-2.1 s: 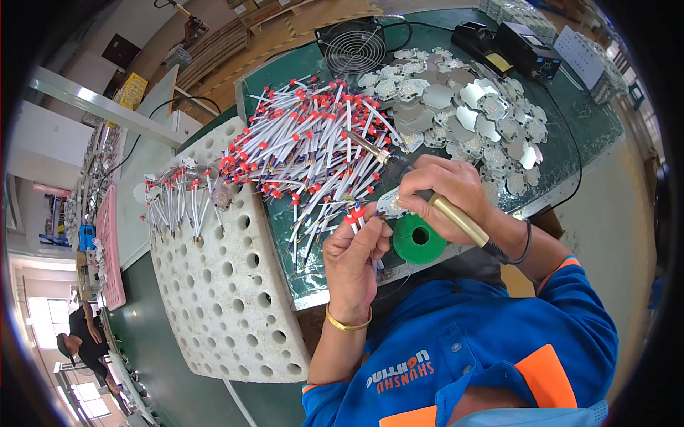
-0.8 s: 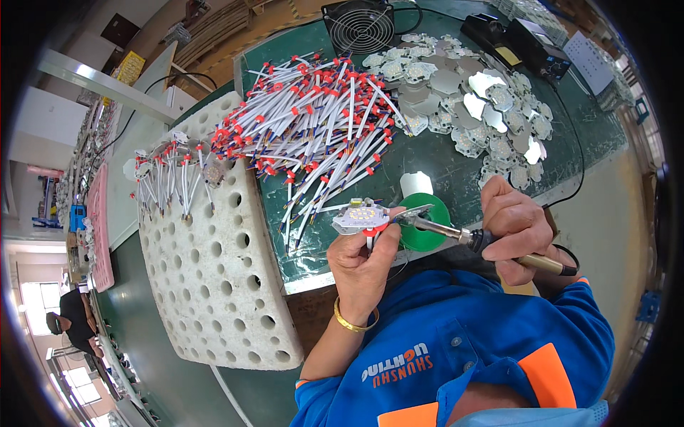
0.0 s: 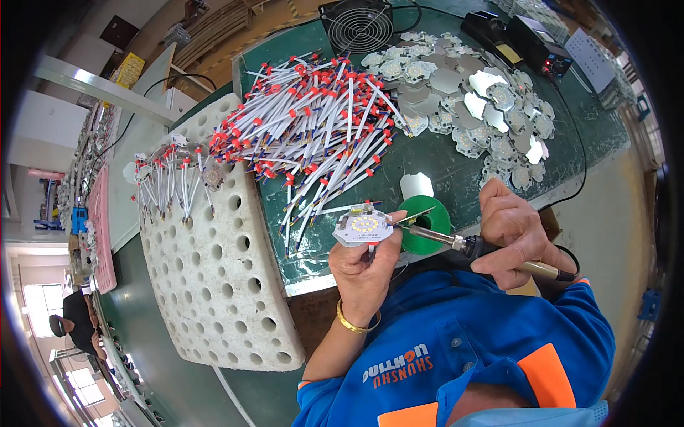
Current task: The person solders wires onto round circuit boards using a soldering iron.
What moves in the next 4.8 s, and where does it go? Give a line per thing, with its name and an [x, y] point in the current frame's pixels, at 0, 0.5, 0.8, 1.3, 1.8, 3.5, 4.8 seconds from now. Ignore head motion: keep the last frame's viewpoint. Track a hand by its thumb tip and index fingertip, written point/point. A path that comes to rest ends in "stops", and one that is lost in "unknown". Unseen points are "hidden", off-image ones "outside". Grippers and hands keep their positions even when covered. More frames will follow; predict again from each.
soldering iron with gold handle: [483, 249] [479, 235] [482, 201] [446, 178] [438, 174] [459, 137] [433, 138]
bunch of white wires with red plugs: [370, 247] [367, 230] [363, 211] [360, 200] [367, 201] [341, 197] [356, 194]
round white LED circuit board: [411, 217] [408, 207] [404, 198] [409, 194] [407, 202] hidden hidden
round white LED circuit board: [417, 187] [417, 187] hidden hidden hidden [409, 161] [393, 156]
left hand: [395, 236]/[397, 223] [389, 224]/[390, 209] [380, 209]/[383, 197] [380, 203]/[386, 191] [383, 203]/[391, 190] [348, 184]/[357, 178] [384, 193]/[388, 183]
right hand: [495, 256]/[481, 273] [485, 243]/[472, 255] [477, 220]/[470, 213] [426, 194]/[434, 181] [425, 195]/[425, 172] [428, 161]/[442, 138] [399, 171]/[419, 136]

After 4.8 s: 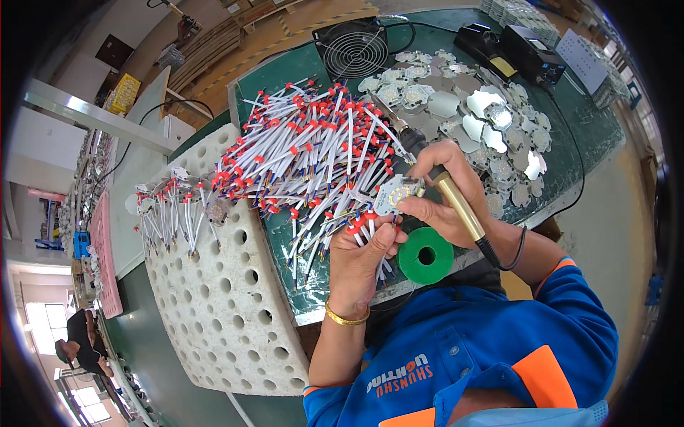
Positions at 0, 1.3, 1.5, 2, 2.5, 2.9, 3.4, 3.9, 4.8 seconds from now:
soldering iron with gold handle: [435, 172] [427, 196] [470, 200] [490, 285] [485, 281] [483, 281] [481, 282] [473, 280] [424, 206]
bunch of white wires with red plugs: [361, 228] [350, 246] [350, 254] [361, 272] [363, 275] [362, 275] [364, 275] [361, 262] [357, 242]
round white LED circuit board: [398, 195] [385, 216] [382, 224] [394, 240] [395, 240] [395, 238] [397, 238] [389, 229] [403, 223]
left hand: [389, 227]/[392, 216] [381, 240]/[377, 239] [380, 247]/[377, 247] [391, 261]/[384, 260] [390, 262]/[385, 261] [389, 262]/[383, 256] [393, 263]/[388, 255] [388, 251]/[389, 256] [381, 236]/[381, 226]
right hand: [403, 206]/[421, 171] [400, 231]/[412, 199] [436, 240]/[448, 213] [498, 295]/[488, 301] [494, 288]/[481, 290] [497, 290]/[482, 286] [486, 286]/[478, 290] [477, 286]/[468, 289] [415, 223]/[414, 211]

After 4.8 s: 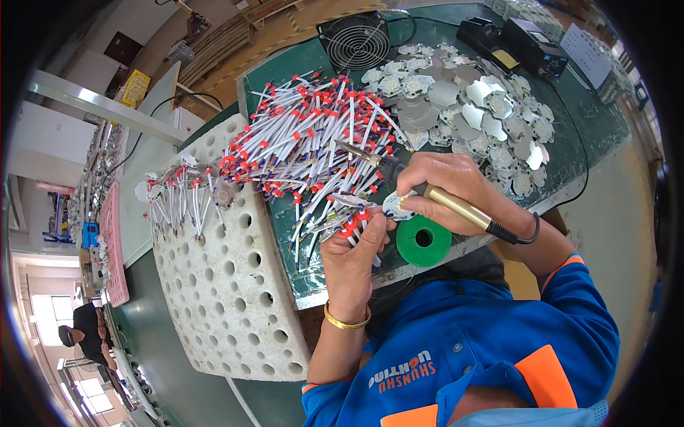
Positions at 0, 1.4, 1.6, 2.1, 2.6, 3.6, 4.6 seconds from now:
soldering iron with gold handle: [419, 187] [467, 231] [437, 232] [458, 187] [428, 89] [454, 168] [453, 163]
bunch of white wires with red plugs: [355, 224] [369, 240] [367, 240] [361, 222] [346, 211] [291, 182] [291, 178]
round white LED circuit board: [400, 205] [418, 222] [410, 221] [402, 195] [386, 182] [344, 145] [348, 137]
left hand: [378, 218]/[379, 209] [398, 236]/[393, 227] [394, 235]/[388, 227] [389, 215]/[385, 207] [367, 197]/[369, 194] [315, 158]/[319, 158] [315, 157]/[321, 155]
right hand: [411, 204]/[408, 191] [448, 258]/[454, 247] [431, 249]/[430, 243] [422, 214]/[440, 207] [387, 133]/[398, 87] [454, 202]/[439, 163] [455, 176]/[443, 171]

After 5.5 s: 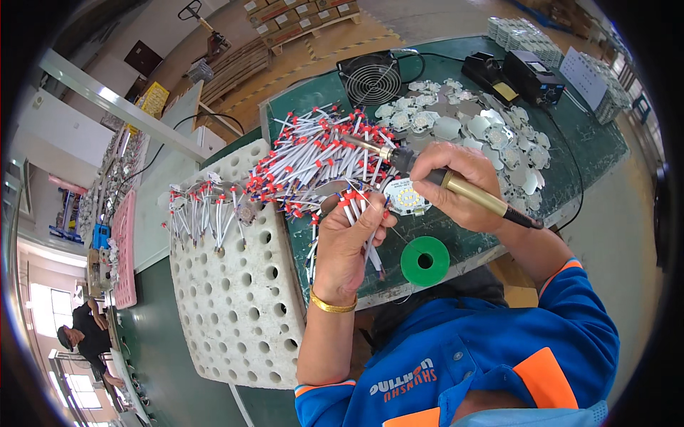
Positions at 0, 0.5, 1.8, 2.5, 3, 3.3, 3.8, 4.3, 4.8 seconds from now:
soldering iron with gold handle: [436, 176] [435, 194] [460, 168] [469, 172] [456, 177] [455, 173] [455, 181] [437, 194] [439, 178]
bunch of white wires with red plugs: [355, 209] [378, 215] [336, 141] [339, 192] [366, 226] [371, 226] [371, 228] [371, 226] [366, 224]
round white LED circuit board: [406, 196] [409, 222] hidden hidden hidden hidden hidden hidden hidden
round white LED circuit board: hidden hidden [427, 171] [430, 188] [424, 212] [429, 210] [426, 207] [421, 216] [423, 201]
left hand: [376, 203]/[379, 198] [386, 211]/[395, 210] [362, 143]/[357, 142] [353, 179]/[353, 175] [386, 223]/[386, 211] [398, 228]/[396, 213] [399, 229]/[401, 220] [399, 227]/[398, 216] [392, 222]/[394, 213]
right hand: [418, 188]/[419, 175] [421, 206]/[423, 191] [446, 181]/[451, 169] [447, 190]/[458, 174] [442, 205]/[444, 177] [435, 205]/[441, 174] [433, 202]/[439, 185] [430, 216]/[426, 203] [427, 201]/[425, 180]

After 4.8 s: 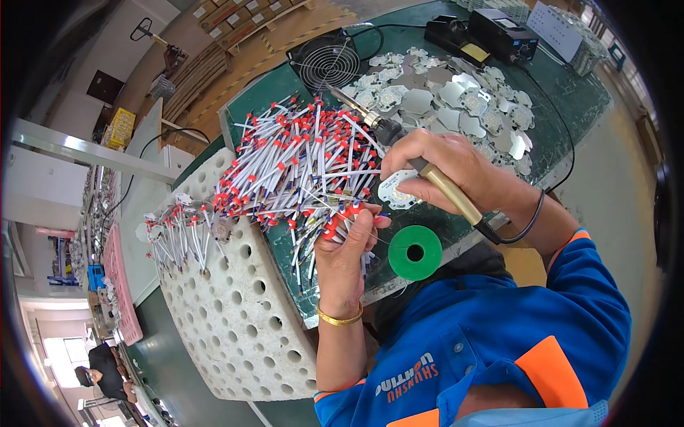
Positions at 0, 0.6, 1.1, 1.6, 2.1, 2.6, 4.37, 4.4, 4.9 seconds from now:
soldering iron with gold handle: [415, 160] [411, 159] [403, 167] [403, 158] [428, 130] [465, 175] [437, 188] [437, 189] [431, 192]
bunch of white wires with red plugs: [343, 223] [354, 214] [364, 204] [363, 202] [344, 211] [284, 222] stops
round white LED circuit board: [401, 189] [408, 184] [408, 191] [408, 191] [375, 184] [298, 172] stops
left hand: [371, 216]/[372, 206] [396, 221]/[383, 207] [403, 216]/[391, 213] [400, 215]/[390, 204] [372, 211]/[369, 204] [301, 205]/[306, 207] [300, 205]/[298, 202] stops
right hand: [406, 188]/[399, 165] [408, 182]/[397, 159] [411, 197]/[395, 179] [407, 190]/[396, 170] [409, 177]/[414, 142] [509, 221]/[458, 170] [448, 202]/[431, 199] [448, 202]/[430, 199] [434, 196]/[422, 203]

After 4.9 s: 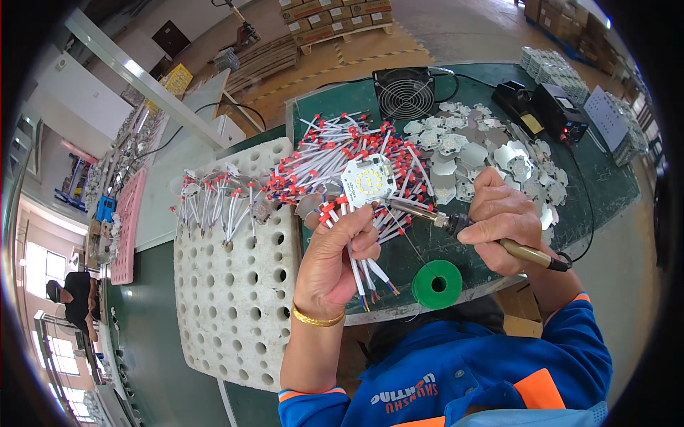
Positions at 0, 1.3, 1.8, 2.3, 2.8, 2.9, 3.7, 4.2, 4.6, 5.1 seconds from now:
soldering iron with gold handle: [476, 232] [443, 171] [454, 176] [459, 194] [459, 209] [458, 211] [456, 216] [457, 217] [497, 224] [482, 234]
bunch of white wires with red plugs: [339, 217] [377, 217] [378, 218] [374, 228] [377, 229] [377, 229] [376, 230] [378, 230] [352, 222] [344, 218]
round white LED circuit board: [369, 180] [418, 195] [424, 188] [427, 204] [427, 215] [426, 217] [424, 216] [423, 217] [409, 207] [406, 201]
left hand: [362, 211]/[359, 209] [398, 216]/[407, 215] [407, 221]/[399, 210] [405, 234]/[399, 214] [410, 239]/[402, 222] [410, 238]/[403, 223] [400, 225]/[405, 223] [403, 228]/[405, 223] [383, 219]/[386, 212] [379, 216]/[379, 206]
right hand: [475, 237]/[468, 237] [425, 190]/[431, 174] [439, 190]/[443, 172] [440, 207]/[448, 192] [438, 218]/[449, 209] [437, 219]/[448, 211] [432, 218]/[448, 214] [434, 219]/[450, 213] [500, 254]/[493, 220] [485, 251]/[480, 239]

